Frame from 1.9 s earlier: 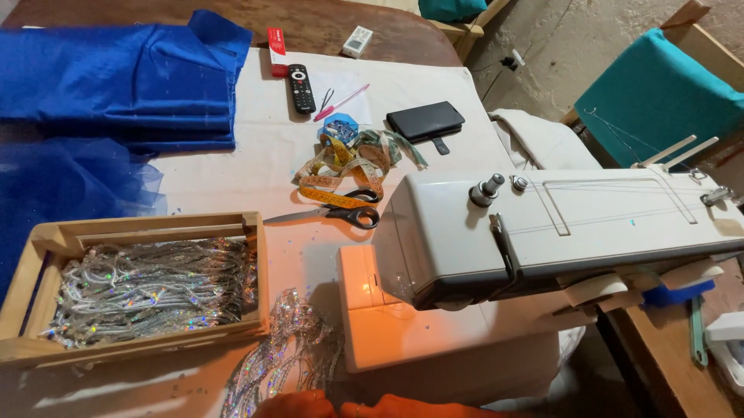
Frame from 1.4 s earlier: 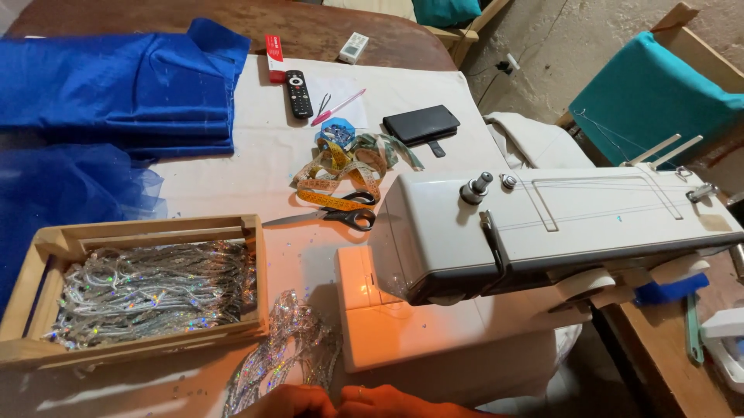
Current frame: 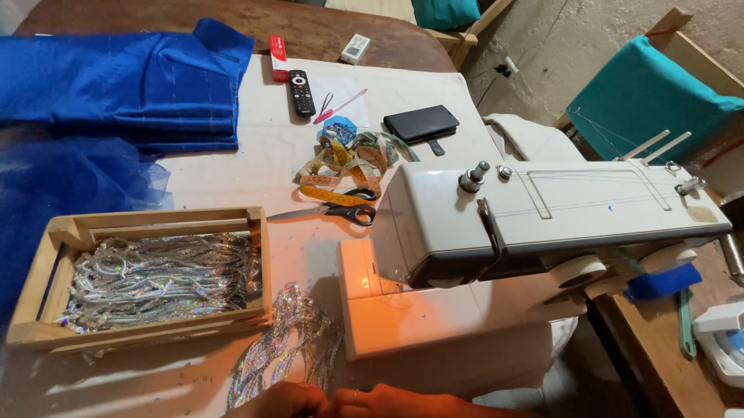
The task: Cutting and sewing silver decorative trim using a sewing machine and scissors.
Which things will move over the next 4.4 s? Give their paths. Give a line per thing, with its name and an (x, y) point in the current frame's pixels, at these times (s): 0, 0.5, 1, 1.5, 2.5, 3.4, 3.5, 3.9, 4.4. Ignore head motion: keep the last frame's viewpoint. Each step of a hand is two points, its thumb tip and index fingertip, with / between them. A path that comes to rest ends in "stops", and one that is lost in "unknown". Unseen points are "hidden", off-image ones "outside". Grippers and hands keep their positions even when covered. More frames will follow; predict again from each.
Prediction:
silver sequin fringe trim: (288, 344) (289, 341) (288, 335) (290, 328) (287, 333) (291, 328) stops
left hand: (315, 415)/outside (315, 415)/outside (333, 417)/(336, 373) (324, 388)/(320, 386) (289, 348)/(299, 350) (290, 353)/(305, 353) stops
right hand: outside outside (342, 396)/(338, 400) (349, 378)/(339, 382) (315, 364)/(299, 411) (310, 359)/(311, 398) stops

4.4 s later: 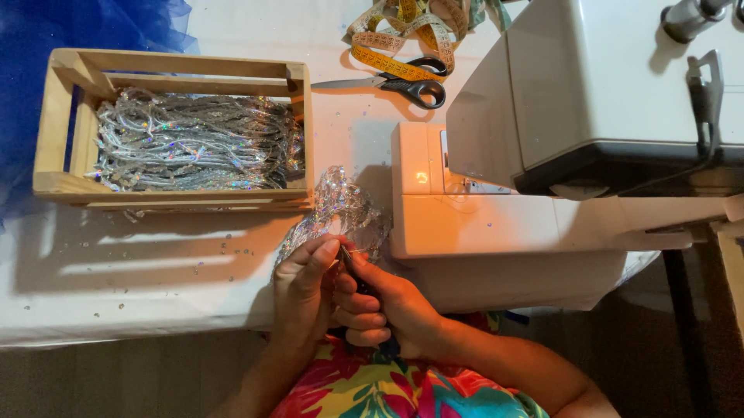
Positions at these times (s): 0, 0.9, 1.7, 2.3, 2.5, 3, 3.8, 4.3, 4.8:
black thread snips: (357, 279) (356, 275) (361, 275) (392, 277) (409, 268) (417, 273) (430, 286) (431, 294) (421, 289)
silver sequin fringe trim: (335, 215) (334, 214) (334, 215) (332, 216) (332, 225) (322, 249) (331, 230) stops
left hand: (333, 245)/(345, 244) (325, 244)/(337, 242) (334, 247)/(349, 244) (321, 242)/(331, 234) (324, 242)/(333, 236) (220, 250)/(204, 220) (368, 289)/(369, 285) (362, 288)/(359, 290) (366, 292)/(366, 292)
right hand: (352, 252)/(353, 290) (357, 248)/(348, 289) (361, 249)/(353, 286) (358, 298)/(369, 287) (372, 262)/(377, 213) (383, 272)/(381, 268) (395, 283)/(390, 273) (388, 287)/(391, 283) (379, 296)/(376, 287)

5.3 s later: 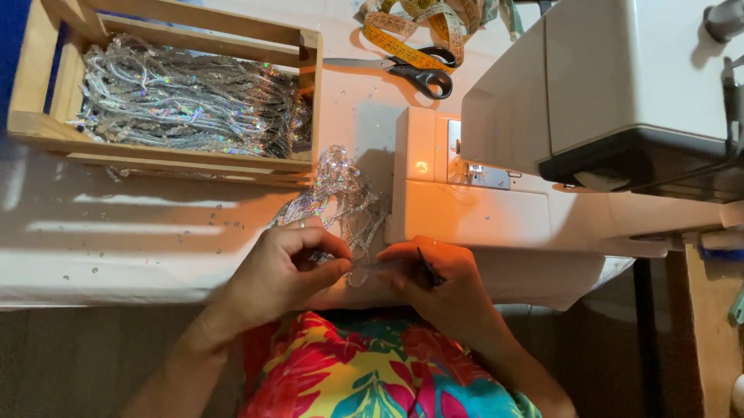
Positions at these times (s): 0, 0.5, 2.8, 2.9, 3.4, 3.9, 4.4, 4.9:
black thread snips: (428, 269) (433, 297) (296, 181) (373, 187) (435, 275) (425, 261) stops
silver sequin fringe trim: (337, 204) (338, 216) (148, 119) (107, 211) (312, 227) (319, 222) (315, 222) (311, 220)
blue tulle strip: hidden hidden (231, 202) (302, 285) (366, 287) stops
small tangle of silver sequin strands: hidden hidden hidden (38, 258) (147, 226) stops
right hand: (385, 275)/(382, 260) (401, 303)/(396, 295) (251, 188)/(238, 176) (329, 204)/(323, 197) (387, 270)/(379, 244) (376, 264)/(374, 232) (378, 250)/(385, 235) (398, 244)/(393, 229)

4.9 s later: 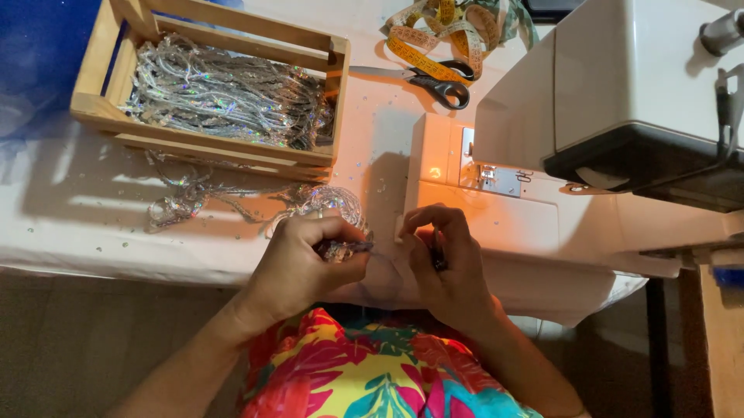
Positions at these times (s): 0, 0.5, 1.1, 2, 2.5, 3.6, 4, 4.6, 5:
black thread snips: (436, 252) (424, 253) (437, 255) (438, 264) (440, 289) (419, 308) (418, 294) (435, 317) (434, 313)
silver sequin fringe trim: (329, 210) (325, 209) (327, 210) (329, 218) (333, 226) (327, 226) (322, 224) (324, 225) (328, 223)
blue tulle strip: (381, 276) (375, 257) (374, 278) (379, 288) hidden hidden hidden hidden hidden
left hand: (374, 259)/(369, 245) (376, 262)/(370, 252) (366, 260)/(366, 251) (366, 282)/(367, 280) (366, 298)/(363, 292) (369, 292)/(362, 297) (366, 301)/(364, 305) (380, 307)/(390, 309) (378, 301)/(384, 303)
right hand: (409, 237)/(406, 223) (389, 246)/(373, 238) (402, 245)/(389, 229) (406, 266)/(392, 262) (392, 308)/(389, 275) (394, 307)/(392, 314) (394, 300)/(390, 309) (421, 312)/(416, 319) (416, 305)/(411, 314)

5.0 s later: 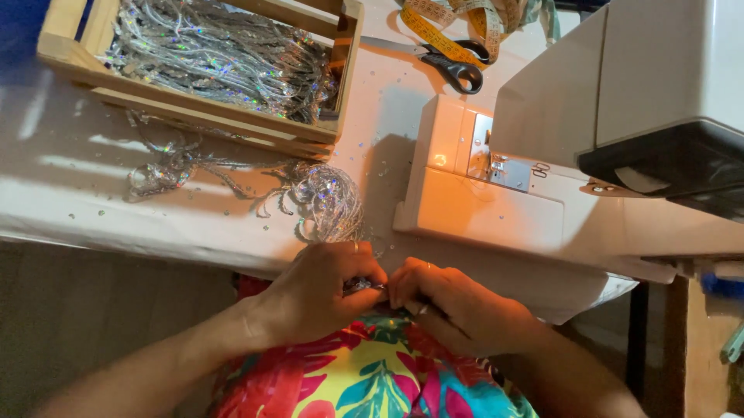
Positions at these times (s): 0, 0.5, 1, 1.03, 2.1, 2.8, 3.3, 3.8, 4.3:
black thread snips: (432, 308) (461, 268) (433, 262) (433, 262) (437, 259) (445, 265) (481, 266) (513, 281) (408, 231)
blue tulle strip: hidden (396, 280) (374, 266) (374, 266) (377, 266) (377, 263) (400, 267) (424, 270) hidden
left hand: (373, 290)/(379, 293) (381, 278)/(380, 278) (358, 284)/(358, 265) (357, 279)/(358, 266) (360, 273)/(371, 262) (361, 264)/(366, 261) (338, 232)/(344, 233) (315, 212)/(320, 214) (326, 247)/(332, 224)
right hand: (414, 298)/(408, 307) (409, 290)/(415, 265) (396, 266)/(391, 267) (396, 267)/(390, 267) (405, 262)/(393, 266) (402, 262)/(399, 259) (441, 270)/(438, 263) (460, 264)/(470, 238) (361, 239)/(367, 191)

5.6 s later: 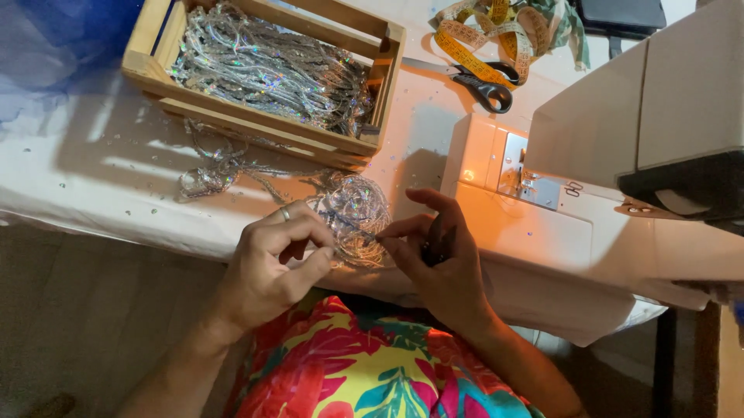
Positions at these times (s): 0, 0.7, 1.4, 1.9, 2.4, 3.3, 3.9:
black thread snips: (437, 245) (470, 239) (451, 246) (440, 248) (437, 248) (432, 239) (426, 247)
single silver sequin strand: hidden (98, 223) (190, 213) stops
left hand: (329, 251)/(328, 262) (55, 201)/(73, 192) (372, 259)/(369, 245) (369, 247)/(369, 247) (360, 248)/(359, 253) (359, 247)/(365, 248) (370, 256)/(363, 251)
right hand: (389, 242)/(409, 201) (422, 230)/(446, 188) (404, 242)/(422, 199) (393, 248)/(410, 205) (389, 248)/(406, 205) (388, 243)/(403, 207) (379, 251)/(397, 215)

